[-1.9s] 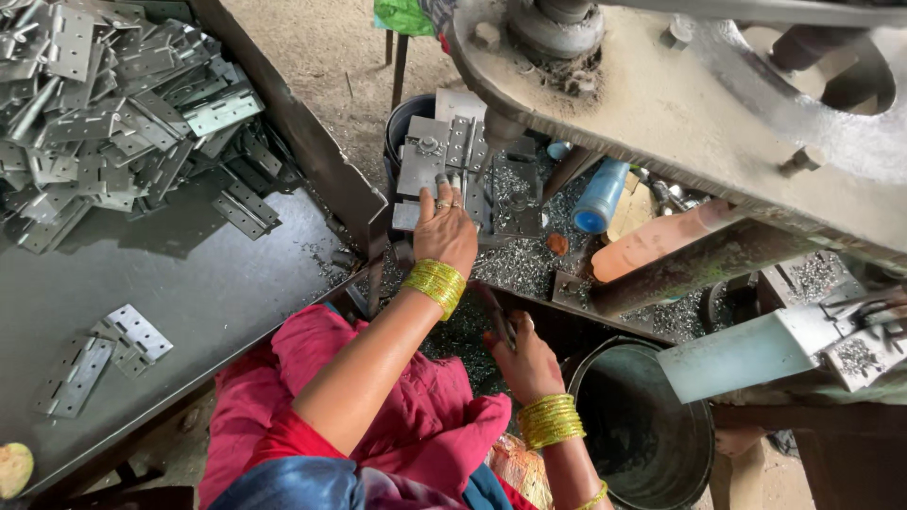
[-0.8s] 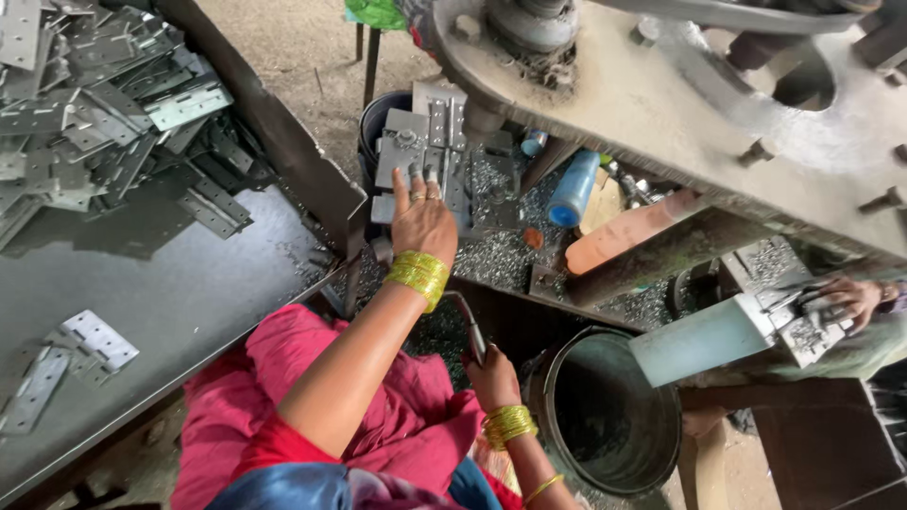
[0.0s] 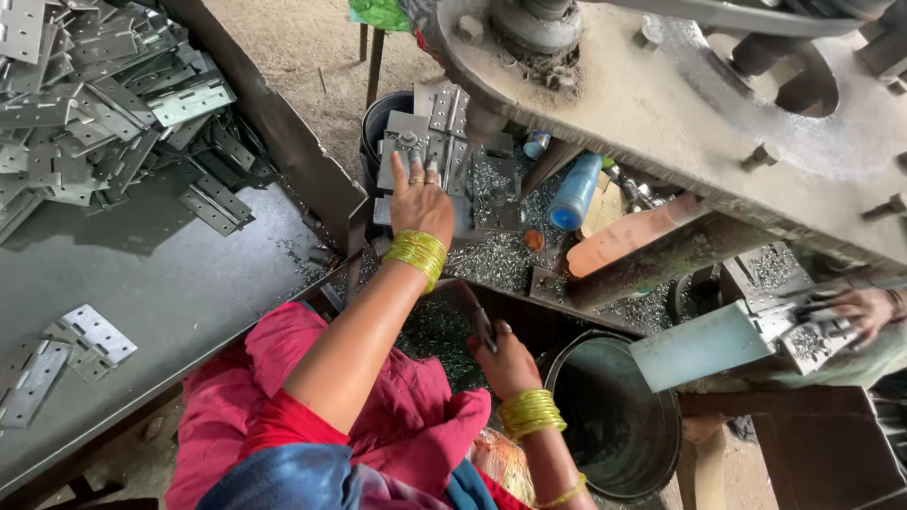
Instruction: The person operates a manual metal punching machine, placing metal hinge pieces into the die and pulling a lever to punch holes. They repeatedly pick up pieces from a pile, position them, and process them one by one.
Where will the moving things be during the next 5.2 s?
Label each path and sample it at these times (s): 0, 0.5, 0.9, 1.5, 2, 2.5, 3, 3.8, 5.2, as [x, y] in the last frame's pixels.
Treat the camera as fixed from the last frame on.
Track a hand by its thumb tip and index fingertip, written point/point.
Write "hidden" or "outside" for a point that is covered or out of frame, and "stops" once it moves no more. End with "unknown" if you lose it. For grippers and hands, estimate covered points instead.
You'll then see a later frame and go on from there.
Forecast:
bent metal machine lever: [476, 313] [475, 312] [471, 317] [473, 315] [477, 296] [476, 297] [477, 298] [477, 300] [487, 271]
steel hinge: [442, 160] [442, 158] [441, 158] [442, 151] [441, 149] [441, 149] [443, 150] [439, 170] [450, 181]
left hand: [440, 208]/[435, 195] [437, 204]/[431, 190] [441, 197]/[433, 191] [441, 198]/[433, 193] [438, 188]/[432, 184] [437, 193]/[431, 200] [440, 186]/[433, 173] [445, 208]/[438, 206] [466, 203]/[460, 199]
right hand: [475, 342]/[490, 330] [471, 344]/[489, 333] [465, 346]/[478, 340] [468, 343]/[483, 339] [469, 320]/[495, 292] [474, 322]/[494, 298] [476, 326]/[495, 302] [467, 323]/[496, 298] [494, 267]/[508, 251]

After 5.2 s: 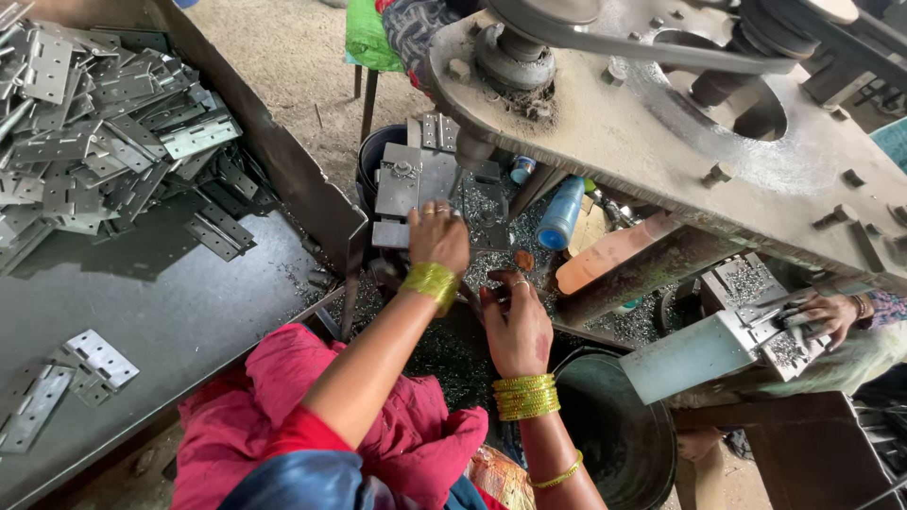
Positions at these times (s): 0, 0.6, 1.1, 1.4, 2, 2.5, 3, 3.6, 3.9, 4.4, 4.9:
bent metal machine lever: [479, 293] [466, 290] [470, 330] [474, 315] [473, 322] [475, 324] [471, 331] [474, 328] [472, 326] stops
left hand: [457, 230]/[452, 226] [446, 243]/[431, 228] [447, 235]/[432, 213] [444, 239]/[430, 223] [441, 239]/[427, 234] [440, 243]/[428, 239] [437, 243]/[427, 247] [439, 232]/[431, 226] [440, 232]/[432, 231] stops
right hand: [485, 289]/[498, 274] [482, 293]/[495, 280] [473, 367]/[488, 347] [473, 344]/[494, 330] [473, 354]/[484, 344] [472, 355]/[492, 342] [473, 362]/[487, 353] [476, 359]/[489, 346] [476, 358]/[489, 346] [472, 351]/[492, 338] [471, 347]/[491, 335]

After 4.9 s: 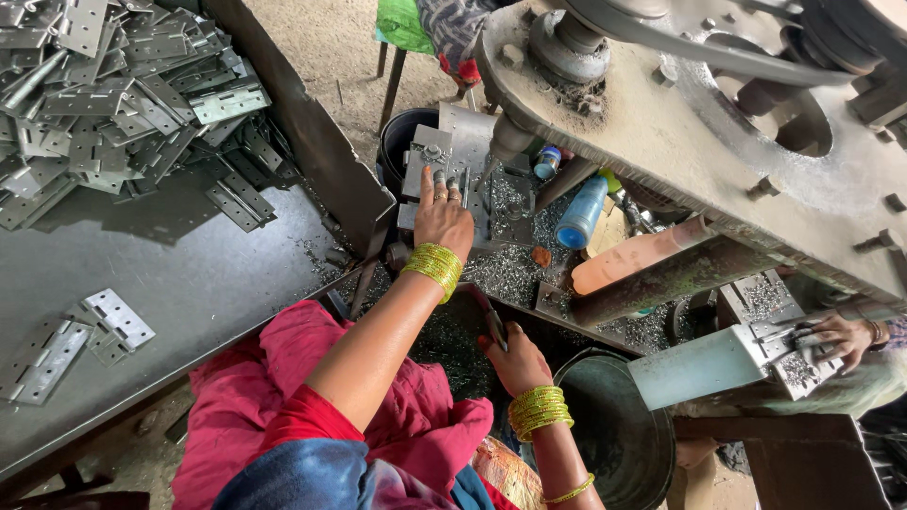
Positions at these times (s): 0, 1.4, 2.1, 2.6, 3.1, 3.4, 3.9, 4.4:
bent metal machine lever: [489, 313] [486, 319] [476, 337] [464, 279] [470, 261] [466, 260] stops
steel hinge: [456, 186] [459, 169] [460, 158] [316, 248] [243, 243] [256, 281] stops
steel hinge: [43, 360] [43, 360] [43, 360] [43, 360] [43, 360] [34, 342] [189, 303] [179, 313]
left hand: [462, 217]/[452, 223] [455, 203]/[451, 194] [466, 187]/[461, 173] [319, 261]/[323, 245] [307, 278]/[281, 257] [111, 335]/[67, 319] [215, 294]/[176, 270] [185, 316]/[178, 299]
right hand: [482, 339]/[503, 329] [486, 346]/[500, 344] [472, 366]/[489, 362] [509, 312]/[527, 297] [525, 268]/[545, 256] [515, 266]/[535, 271] [503, 263]/[516, 255] [487, 270]/[502, 270]

